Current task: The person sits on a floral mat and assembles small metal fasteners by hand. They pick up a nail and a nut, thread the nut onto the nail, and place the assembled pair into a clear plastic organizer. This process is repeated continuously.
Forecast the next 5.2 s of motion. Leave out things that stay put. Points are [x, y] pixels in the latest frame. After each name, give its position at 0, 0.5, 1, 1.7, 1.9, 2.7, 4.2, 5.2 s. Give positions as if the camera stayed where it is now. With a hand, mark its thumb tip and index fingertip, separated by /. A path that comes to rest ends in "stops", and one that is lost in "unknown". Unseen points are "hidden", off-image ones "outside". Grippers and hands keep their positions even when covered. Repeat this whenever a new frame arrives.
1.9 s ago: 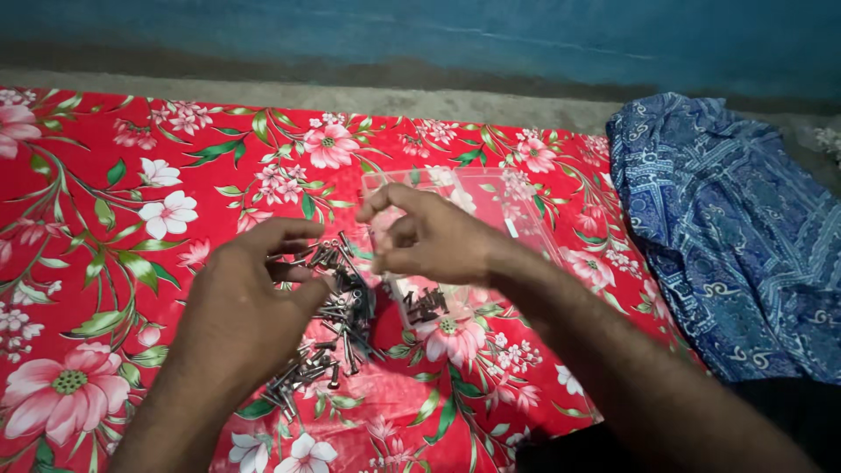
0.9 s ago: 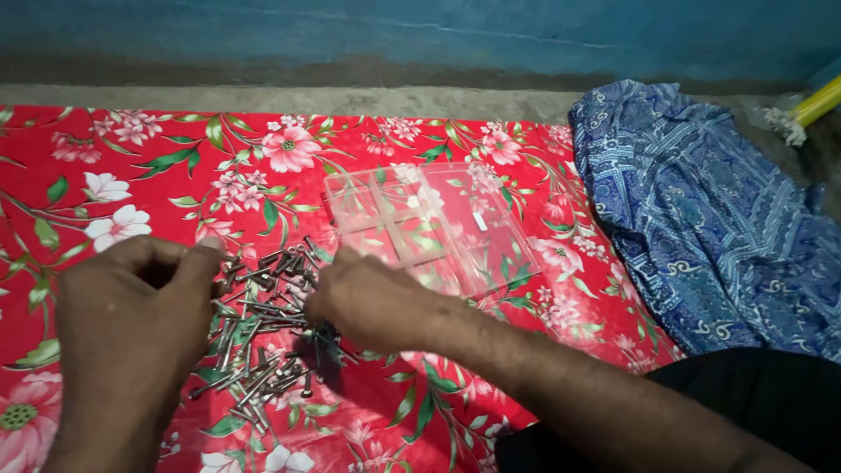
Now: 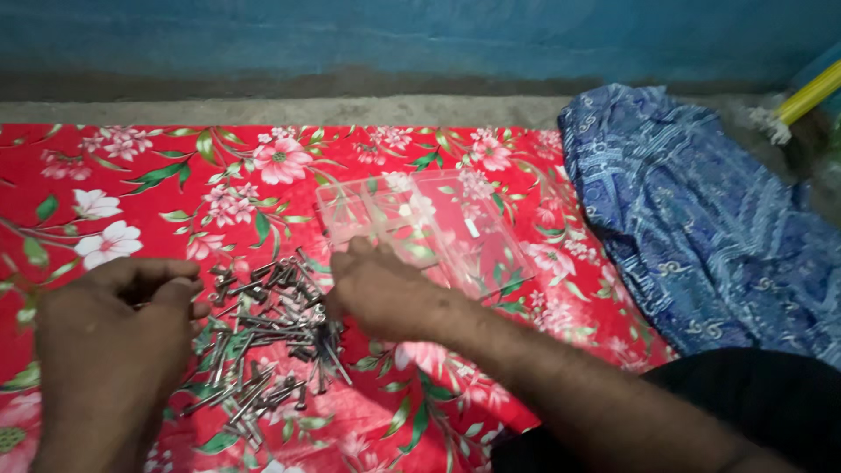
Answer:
left hand: [181, 284]/[189, 277] [168, 293]/[182, 284] [167, 297]/[182, 285] [179, 287]/[190, 279] [181, 285]/[193, 279] [190, 290]/[193, 283] [280, 311]/[272, 244] [283, 304]/[277, 253]
right hand: [359, 322]/[335, 322] [366, 319]/[332, 309] [347, 316]/[309, 305] [342, 315]/[316, 308] [322, 315]/[314, 306] [307, 329]/[278, 317] [292, 269]/[270, 253] [298, 273]/[276, 253]

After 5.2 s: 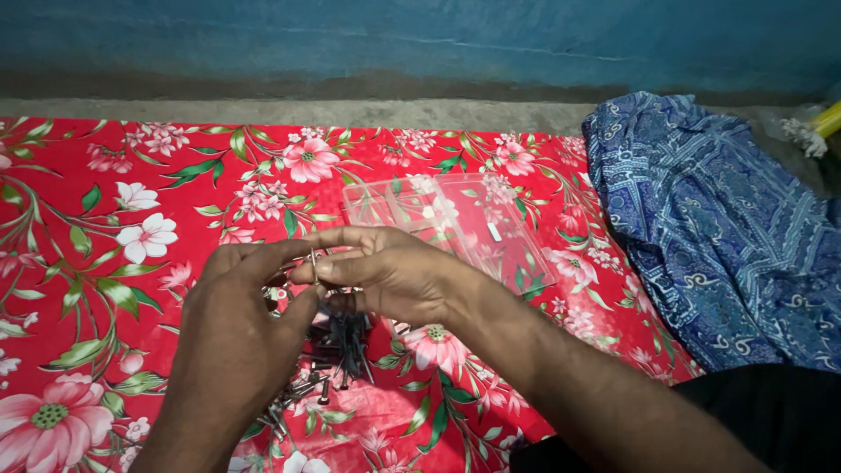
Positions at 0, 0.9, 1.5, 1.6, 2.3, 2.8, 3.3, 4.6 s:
thin silver nail: [314, 267] [316, 251] [346, 243] [369, 227] hidden hidden hidden hidden
small metal nut: [319, 289] [316, 249] hidden hidden hidden hidden hidden hidden
left hand: [308, 295]/[303, 246] [321, 292]/[306, 247] [322, 282]/[308, 244] [316, 276]/[308, 249] [290, 275]/[288, 264] [285, 279]/[284, 268] [254, 269]/[250, 261] [288, 263]/[288, 247]
right hand: [323, 265]/[301, 246] [333, 242]/[314, 246] [353, 231]/[345, 217] [369, 242]/[359, 226] [472, 275]/[463, 270] [460, 271]/[460, 267] [345, 328]/[349, 319] [329, 269]/[326, 256]

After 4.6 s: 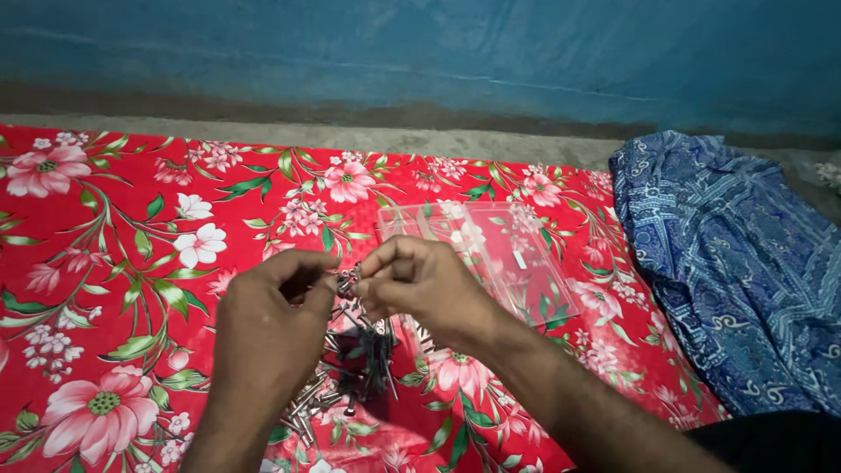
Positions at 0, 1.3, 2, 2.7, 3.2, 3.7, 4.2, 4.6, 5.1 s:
thin silver nail: [357, 275] [366, 275] [378, 283] [382, 261] [376, 274] [368, 266] [372, 271] [374, 274] [378, 280]
small metal nut: hidden [370, 289] [378, 282] [368, 266] hidden hidden hidden [378, 298] hidden
left hand: [331, 279]/[331, 264] [373, 294]/[354, 240] [382, 288]/[382, 264] [361, 276]/[360, 271] [361, 285]/[361, 269] [355, 278]/[352, 261] [348, 275]/[350, 259] [357, 310]/[363, 246] [382, 300]/[382, 252]
right hand: [367, 286]/[365, 275] [379, 269]/[375, 254] [382, 286]/[371, 233] [400, 261]/[400, 205] [384, 281]/[381, 204] [389, 267]/[382, 251] [364, 293]/[364, 285] [387, 274]/[379, 235] [384, 280]/[372, 234]

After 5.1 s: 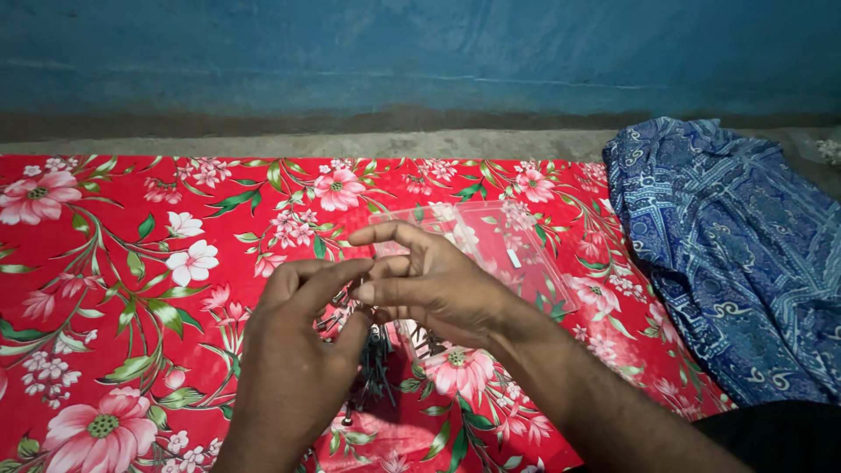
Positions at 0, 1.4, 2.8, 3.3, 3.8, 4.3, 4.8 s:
left hand: [365, 309]/[362, 261] [332, 301]/[335, 267] [242, 277]/[253, 260] [239, 294]/[248, 278] [239, 322]/[248, 297] [244, 321]/[257, 295] [259, 318]/[265, 303]
right hand: [366, 289]/[354, 242] [473, 279]/[471, 279] [312, 461]/[265, 438] [383, 324]/[351, 293] outside/[282, 454] [387, 342]/[369, 333] [415, 314]/[388, 322]

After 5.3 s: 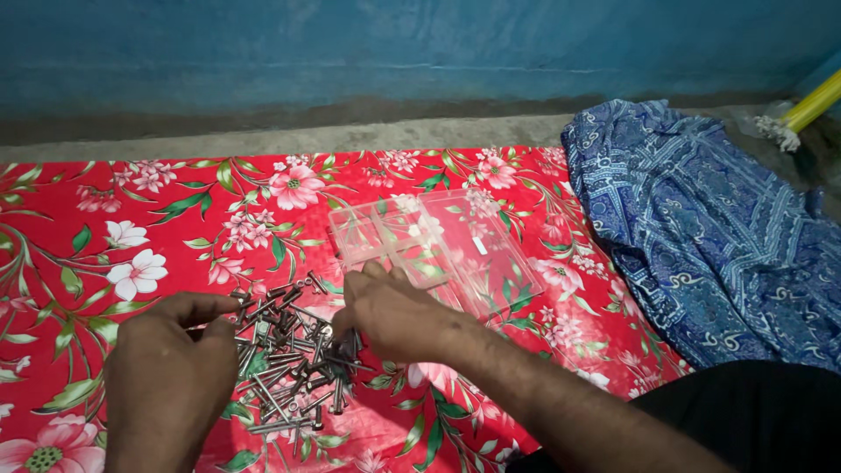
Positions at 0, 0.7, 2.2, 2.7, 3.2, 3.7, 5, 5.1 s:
thin silver nail: hidden hidden hidden [315, 297] [301, 299] [300, 307] [297, 301] [293, 329]
left hand: [220, 322]/[224, 310] [225, 321]/[227, 313] [255, 320]/[254, 309] [323, 324]/[301, 264] [308, 323]/[285, 282] [302, 328]/[284, 286] [265, 297]/[275, 297] [270, 299]/[276, 303]
right hand: [371, 336]/[342, 345] [371, 342]/[355, 352] [332, 361]/[334, 354] [322, 288]/[322, 283] [311, 291]/[303, 276] [307, 302]/[299, 273] [312, 311]/[310, 275] [309, 314]/[311, 280]

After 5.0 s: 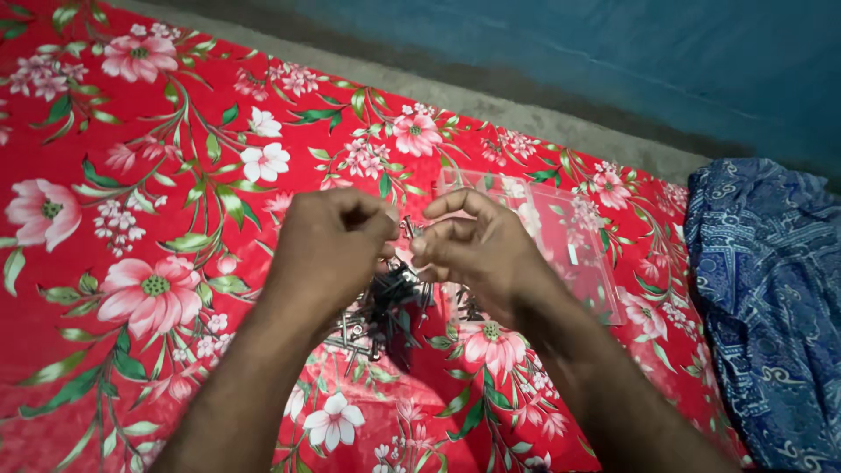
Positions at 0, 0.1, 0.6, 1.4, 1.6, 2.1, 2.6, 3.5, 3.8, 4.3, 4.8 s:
thin silver nail: [410, 233] [401, 256] [410, 252] [429, 234] [432, 239] [435, 238] [436, 226] [421, 230] [424, 234] hidden hidden
left hand: [392, 216]/[397, 220] [394, 221]/[396, 226] [410, 237]/[412, 239] [407, 249]/[416, 175] [434, 257]/[440, 180] [432, 257]/[432, 197] [440, 242]/[432, 204] [417, 235]/[410, 212] [414, 226]/[419, 214] [411, 226]/[418, 214] [409, 225]/[413, 215]
right hand: [423, 246]/[428, 214] [421, 249]/[429, 218] [419, 252]/[423, 224] [443, 218]/[435, 225] [447, 220]/[437, 226] [444, 220]/[434, 229] [448, 218]/[434, 229] [439, 231]/[428, 231] [418, 256]/[418, 255] [522, 271]/[537, 276] [530, 249]/[540, 260]

